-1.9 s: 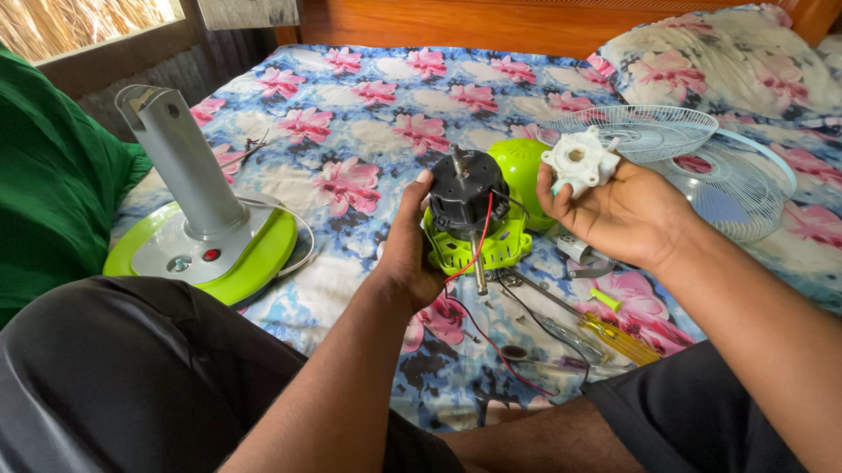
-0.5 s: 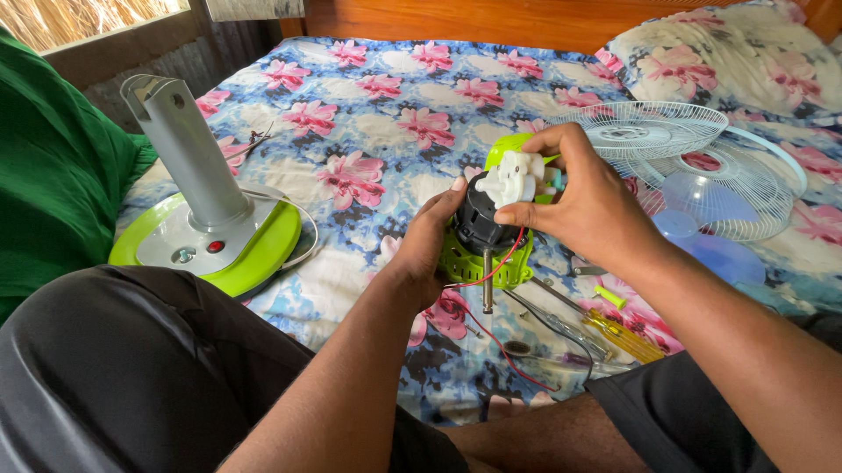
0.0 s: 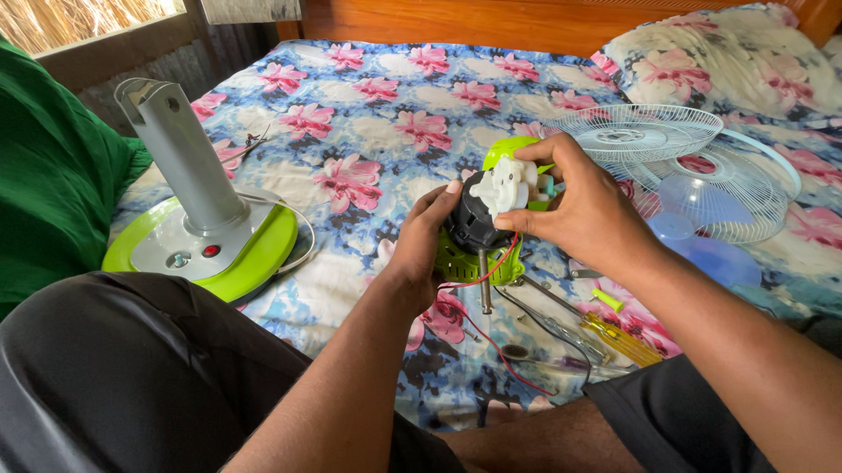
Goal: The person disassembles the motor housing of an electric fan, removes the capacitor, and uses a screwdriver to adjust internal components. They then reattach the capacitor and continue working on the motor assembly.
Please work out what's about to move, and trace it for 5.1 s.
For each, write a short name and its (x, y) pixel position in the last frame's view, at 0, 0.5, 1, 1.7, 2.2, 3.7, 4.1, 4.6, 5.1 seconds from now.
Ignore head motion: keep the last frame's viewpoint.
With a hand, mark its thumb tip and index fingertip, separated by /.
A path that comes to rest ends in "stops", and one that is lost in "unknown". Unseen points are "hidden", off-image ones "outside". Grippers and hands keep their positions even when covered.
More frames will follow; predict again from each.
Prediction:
white plastic gearbox: (507, 187) (508, 193) (510, 194) (514, 202) (505, 209) (482, 175) (483, 179) (509, 205) (511, 205)
left hand: (454, 181)/(464, 188) (456, 187)/(451, 189) (458, 184)/(471, 188) (457, 202)/(443, 207) (455, 205)/(440, 202) (440, 177)/(441, 171) (444, 180)/(445, 183) (444, 210)/(437, 180) (439, 208)/(441, 184)
right hand: (500, 223)/(525, 162) (518, 227)/(522, 171) (532, 229)/(516, 166) (525, 224)/(531, 184) (518, 237)/(518, 192) (517, 202)/(532, 150) (525, 207)/(524, 137) (513, 239)/(515, 184) (512, 240)/(511, 183)

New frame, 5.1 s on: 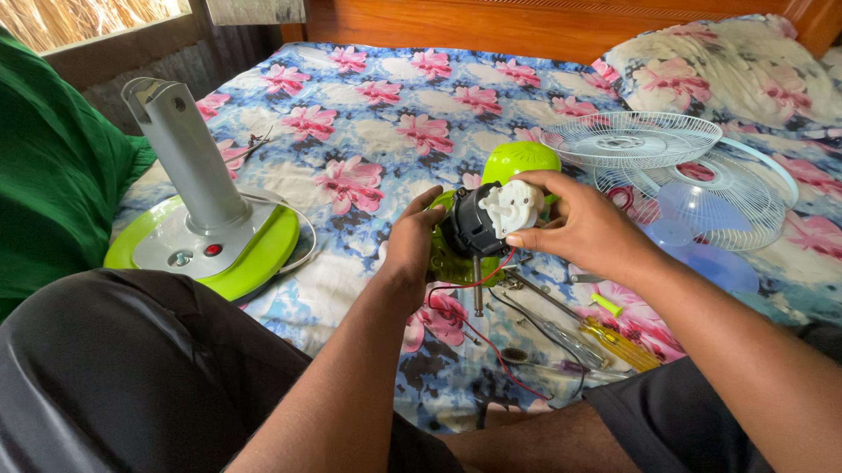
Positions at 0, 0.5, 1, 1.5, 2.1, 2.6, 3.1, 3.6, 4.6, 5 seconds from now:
black fan motor with green cover plate and wires: (468, 225) (452, 219) (441, 198) (445, 200) (420, 188) (444, 238) (447, 248) (451, 253) (452, 258) (457, 257)
white plastic gearbox: (512, 208) (568, 171) (584, 272) (584, 275) (585, 259) stops
yellow-handled screwdriver: (595, 328) (595, 328) (595, 328) (595, 328) (599, 332) (599, 267) (565, 249) (558, 270) (554, 273) (565, 276)
left hand: (440, 210)/(442, 186) (410, 214)/(412, 191) (416, 175)/(438, 176) (420, 179)/(433, 182) (408, 175)/(376, 180) (458, 236)/(398, 204) (463, 250)/(406, 214) (464, 263)/(434, 212) (467, 272)/(446, 230) (471, 270)/(450, 230)
right hand: (512, 242)/(512, 186) (558, 195)/(570, 160) (585, 298)/(580, 254) (582, 277)/(579, 240) (582, 310)/(576, 304) (577, 233)/(546, 241) (561, 276)/(542, 242) (569, 261)/(549, 268) (562, 285)/(553, 264) (595, 275)/(572, 285)

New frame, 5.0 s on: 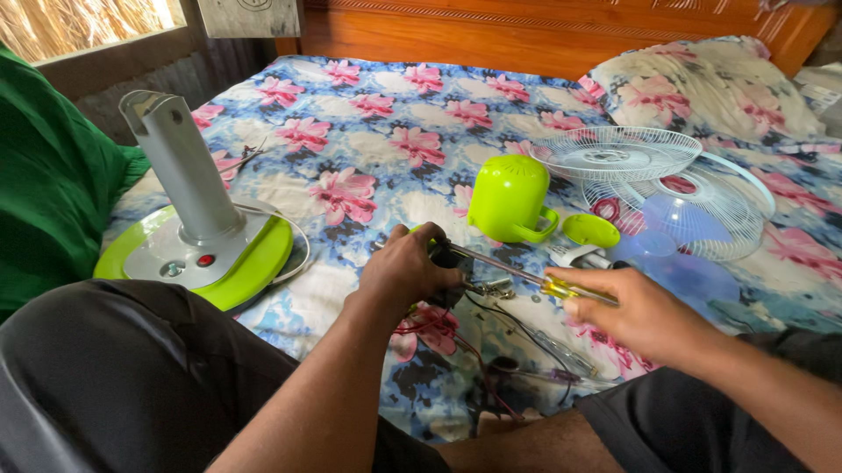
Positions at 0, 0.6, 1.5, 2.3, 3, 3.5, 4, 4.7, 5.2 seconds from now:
yellow-handled screwdriver: (547, 285) (548, 276) (544, 284) (555, 277) (554, 273) (556, 274) (549, 268) (549, 275) (550, 275)
right hand: (578, 283)/(557, 293) (587, 274)/(552, 294) (583, 270)/(539, 293) (586, 259)/(543, 279) (602, 255)/(583, 261) (586, 263)/(552, 278) (587, 268)/(552, 284) (590, 283)/(574, 276) (572, 288)/(552, 273)

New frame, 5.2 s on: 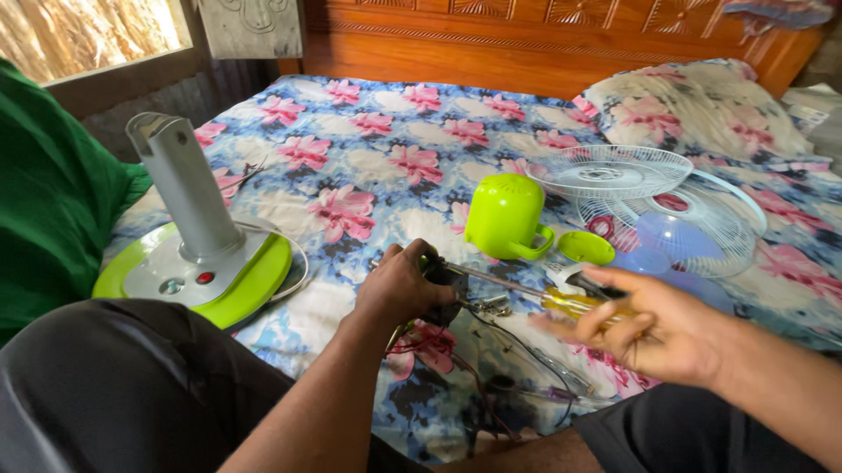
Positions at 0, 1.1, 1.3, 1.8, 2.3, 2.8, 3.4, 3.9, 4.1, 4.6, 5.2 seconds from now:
yellow-handled screwdriver: (547, 297) (540, 290) (543, 294) (551, 304) (552, 291) (549, 309) (542, 317) (540, 316) (547, 316) (552, 330) (539, 314)
left hand: (452, 297)/(427, 259) (447, 296)/(424, 256) (449, 295)/(424, 253) (454, 297)/(429, 256) (455, 298)/(430, 256) (456, 301)/(436, 258) (453, 295)/(426, 254) (454, 296)/(427, 255) (454, 301)/(431, 257) (462, 308)/(439, 266) (466, 315)/(442, 272)
right hand: (568, 311)/(549, 295) (570, 304)/(550, 288) (579, 275)/(541, 301) (570, 310)/(553, 297) (577, 292)/(559, 302) (559, 296)/(546, 317) (556, 308)/(544, 323) (554, 308)/(544, 321) (552, 319)/(542, 315) (541, 325)/(535, 340) (529, 322)/(546, 323)

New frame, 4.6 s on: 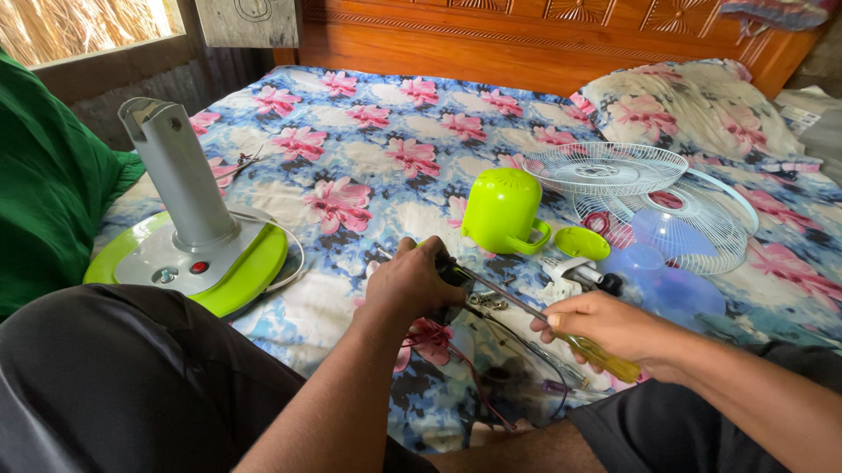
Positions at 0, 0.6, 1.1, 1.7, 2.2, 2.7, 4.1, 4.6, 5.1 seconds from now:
black fan motor with green cover plate and wires: (447, 279) (450, 281) (449, 280) (444, 273) (428, 261) (427, 232) (447, 229) (444, 230) (449, 242)
yellow-handled screwdriver: (554, 325) (541, 308) (554, 332) (552, 344) (562, 342) (567, 291) (564, 268) (558, 274) (566, 291)
left hand: (464, 300)/(441, 257) (468, 307)/(444, 263) (465, 305)/(442, 260) (462, 293)/(432, 253) (447, 269)/(412, 242) (430, 222)/(369, 207) (457, 249)/(410, 179) (460, 255)/(410, 186) (464, 270)/(422, 196)
right hand: (543, 319)/(536, 334) (530, 316)/(547, 317) (524, 312)/(539, 309) (526, 327)/(523, 317) (552, 362)/(558, 349) (559, 286)/(547, 281) (585, 265)/(545, 280) (577, 265)/(546, 285) (563, 291)/(532, 299)

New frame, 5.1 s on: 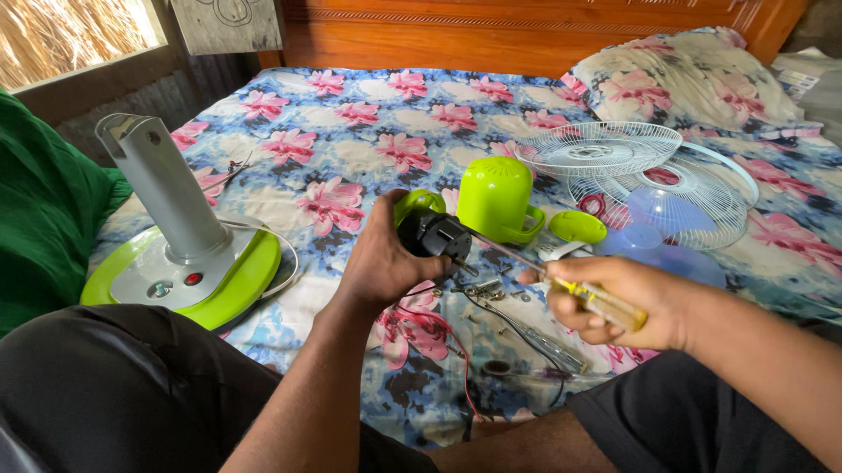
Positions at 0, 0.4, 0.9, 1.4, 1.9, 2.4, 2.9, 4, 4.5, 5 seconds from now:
black fan motor with green cover plate and wires: (432, 236) (435, 242) (438, 245) (441, 257) (439, 253) (429, 252) (407, 278) (403, 288) stops
yellow-handled screwdriver: (553, 277) (561, 278) (566, 306) (557, 298) (551, 296) (530, 294) (515, 287) (528, 305) (522, 312) (520, 313)
left hand: (447, 264)/(401, 191) (451, 265)/(408, 193) (449, 270)/(409, 195) (449, 285)/(419, 211) (449, 277)/(415, 207) (443, 269)/(403, 207) (392, 228)/(386, 231) (407, 243)/(371, 237) stops
right hand: (549, 278)/(520, 288) (557, 266)/(518, 284) (543, 301)/(509, 287) (538, 319)/(513, 274) (536, 308)/(526, 286) (529, 287)/(513, 287) (525, 302)/(500, 273) (543, 296)/(520, 319) (545, 291)/(496, 316) (532, 309)/(493, 306)

